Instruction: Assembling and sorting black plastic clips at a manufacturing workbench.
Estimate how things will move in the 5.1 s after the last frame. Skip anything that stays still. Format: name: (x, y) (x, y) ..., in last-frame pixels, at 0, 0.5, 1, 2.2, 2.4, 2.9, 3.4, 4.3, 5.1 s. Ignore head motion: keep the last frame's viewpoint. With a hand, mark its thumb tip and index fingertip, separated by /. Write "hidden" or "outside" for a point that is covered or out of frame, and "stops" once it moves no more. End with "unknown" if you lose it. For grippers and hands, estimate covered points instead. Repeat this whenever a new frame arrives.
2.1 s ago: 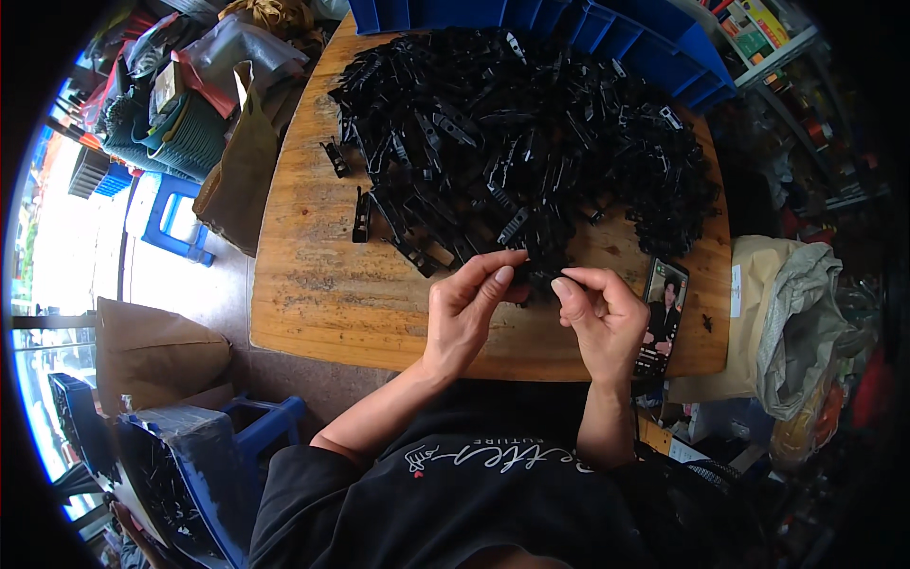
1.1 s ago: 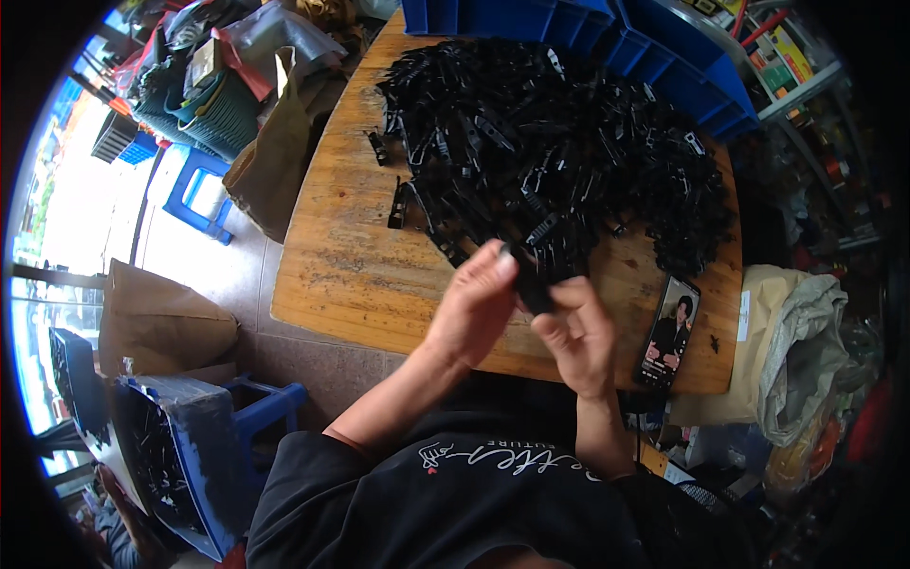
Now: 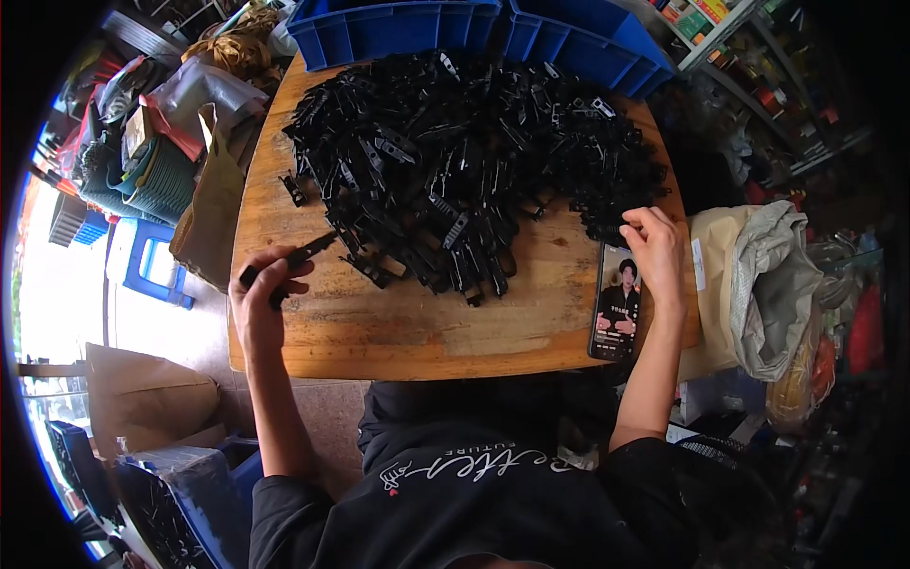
long black plastic clip: (263, 286) (349, 280) (391, 282) (415, 282) (428, 291) (413, 291) (377, 293) (397, 292) (377, 290)
long black plastic clip: (309, 250) (397, 246) (448, 259) (468, 260) (475, 271) (467, 286) (418, 259) (447, 270) (429, 287)
black rectangular plastic frame: hidden hidden hidden (527, 279) (513, 266) hidden hidden hidden hidden
left hand: (278, 262)/(288, 248) (359, 249)/(376, 227) (412, 256)/(425, 232) (459, 271)/(453, 245) (471, 285)/(466, 257) (446, 281)/(450, 266) (387, 263)/(392, 247) (430, 289)/(434, 253) (412, 282)/(403, 257)
right hand: (627, 226)/(632, 215) (604, 198)/(605, 179) (546, 230)/(545, 213) (527, 288)/(530, 280) (516, 276)/(522, 264) (523, 254)/(531, 245) (475, 234)/(461, 219) (467, 268)/(470, 257) (458, 294)/(451, 277)

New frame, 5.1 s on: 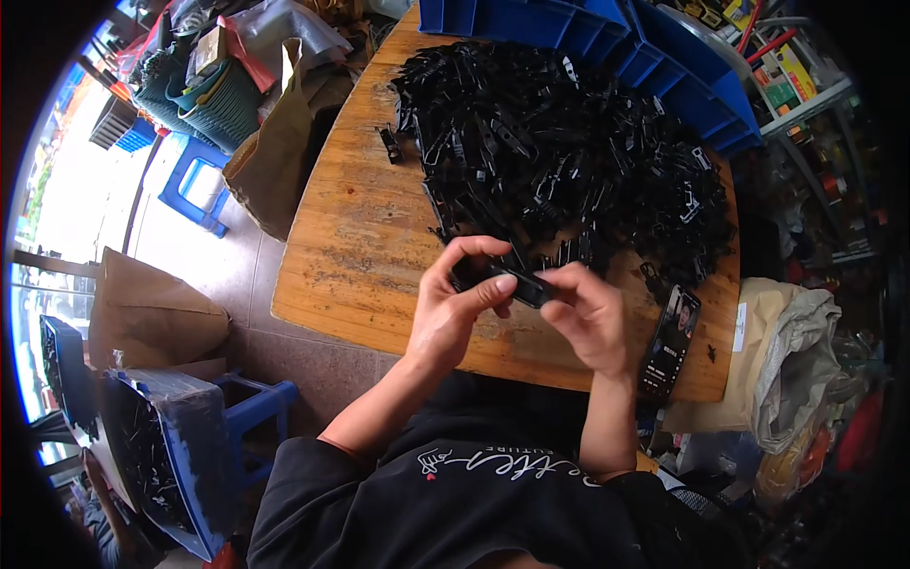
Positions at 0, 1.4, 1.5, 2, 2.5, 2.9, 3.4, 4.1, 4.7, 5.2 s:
long black plastic clip: (465, 273) (341, 225) (377, 255) (442, 305) (446, 307) (451, 307) (441, 304) (458, 309) stops
long black plastic clip: hidden (384, 179) (420, 206) (484, 289) (492, 289) (497, 290) (489, 284) (517, 297) (515, 297) (526, 292)
black rectangular plastic frame: hidden (626, 286) (628, 286) (630, 311) (612, 294) (599, 314) stops
small black plastic insert: hidden hidden hidden (644, 278) (644, 278) (644, 278) (613, 316) hidden hidden hidden
left hand: (506, 275)/(499, 247) (344, 188)/(355, 173) (366, 221)/(380, 195) (453, 282)/(458, 250) (464, 284)/(466, 259) (468, 285)/(471, 259) (460, 282)/(463, 253) (480, 290)/(481, 269) (478, 291)/(479, 270) (485, 289)/(489, 269)
right hand: (554, 300)/(544, 280) (628, 306)/(638, 280) (632, 306)/(642, 283) (631, 311)/(635, 304) (612, 305)/(619, 289) (621, 308)/(626, 301) (607, 326)/(615, 301) (600, 330)/(608, 303) (612, 312)/(618, 308) (599, 327)/(606, 313)

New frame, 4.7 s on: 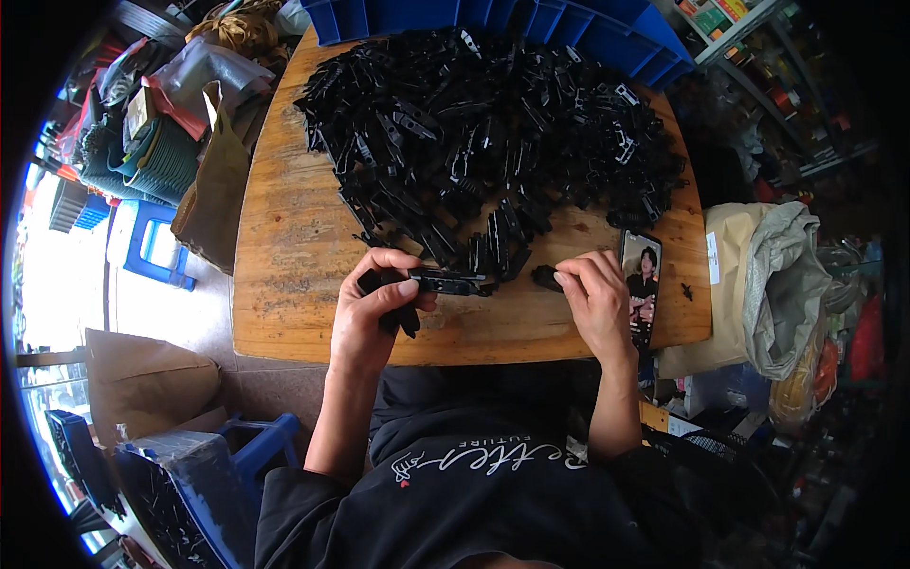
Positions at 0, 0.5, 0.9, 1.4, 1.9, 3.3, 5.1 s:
long black plastic clip: (394, 309) (400, 305) (418, 296) (429, 300) (436, 297) hidden hidden
long black plastic clip: (449, 282) (460, 274) (468, 276) (474, 276) (488, 287) hidden hidden
black rectangular plastic frame: (549, 279) (548, 278) (503, 295) (505, 298) (511, 300) hidden hidden
left hand: (411, 284)/(409, 263) (418, 281)/(418, 260) (463, 288)/(459, 263) (467, 293)/(467, 269) (492, 298)/(472, 255) (465, 123)/(472, 101) (475, 192)/(473, 164)
right hand: (564, 273)/(569, 268) (555, 292)/(558, 276) (517, 297)/(511, 286) (523, 295)/(515, 289) (519, 309)/(535, 266) outside (601, 264)/(597, 250)

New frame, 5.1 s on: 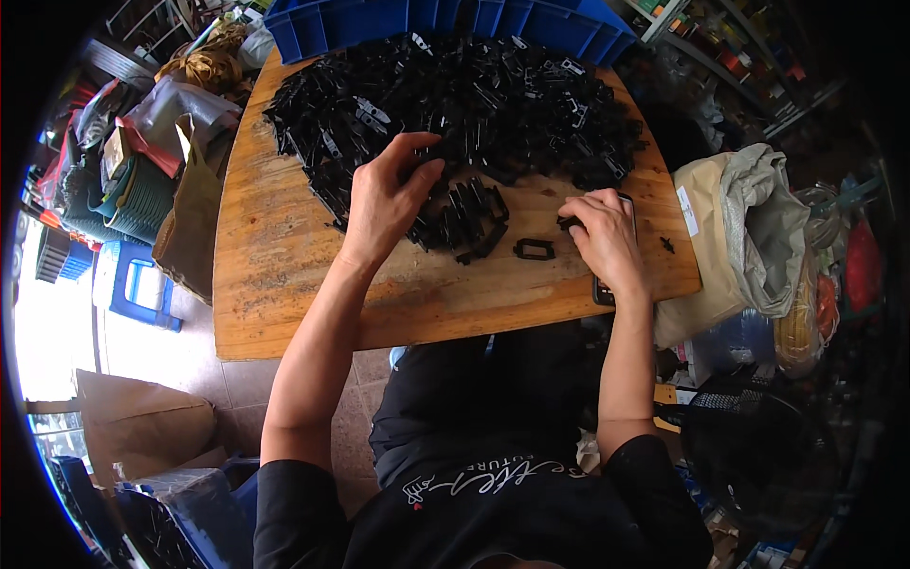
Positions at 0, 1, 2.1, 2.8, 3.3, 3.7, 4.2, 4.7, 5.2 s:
small black plastic insert: (567, 222) (529, 245) hidden hidden hidden hidden hidden hidden hidden
long black plastic clip: (424, 159) (470, 187) (494, 196) (490, 207) (428, 177) (351, 171) (400, 171) (378, 159) (454, 207)
black rectangular plastic frame: (535, 249) (530, 252) (514, 222) (514, 222) hidden hidden hidden hidden hidden
long black plastic clip: hidden hidden hidden hidden hidden hidden hidden (450, 156) (498, 202)
left hand: (438, 164)/(434, 139) (466, 177)/(470, 164) (491, 220)/(496, 171) (499, 215)/(495, 181) (392, 134)/(425, 144) (345, 129)/(351, 116) (433, 167)/(433, 148) (428, 166)/(434, 141) (480, 213)/(489, 184)
right hand: (576, 227)/(570, 213) (542, 267)/(539, 246) (525, 217)/(521, 211) (523, 225)/(526, 213) (458, 188)/(454, 161) (447, 143)/(436, 128) (551, 157)/(555, 146) (555, 188)/(563, 188) (562, 223)/(566, 202)

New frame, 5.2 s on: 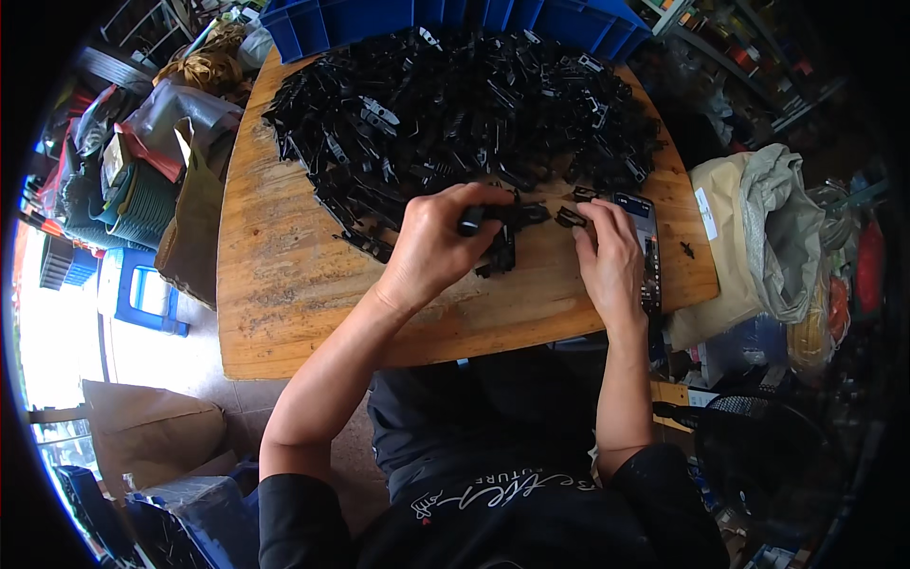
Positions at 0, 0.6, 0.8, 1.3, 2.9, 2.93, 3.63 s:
long black plastic clip: (471, 219) (439, 202) (436, 204) (440, 204) stops
long black plastic clip: (518, 213) (488, 191) stops
small black plastic insert: (570, 218) (569, 216) (568, 219) (557, 235) hidden hidden hidden
left hand: (498, 226)/(508, 194) (477, 205)/(486, 176) stops
right hand: (581, 232)/(585, 210) (556, 254)/(554, 243) (588, 231)/(588, 217) (561, 252)/(559, 220) (565, 228)/(563, 229) (565, 227)/(564, 228) (551, 229)/(558, 217)

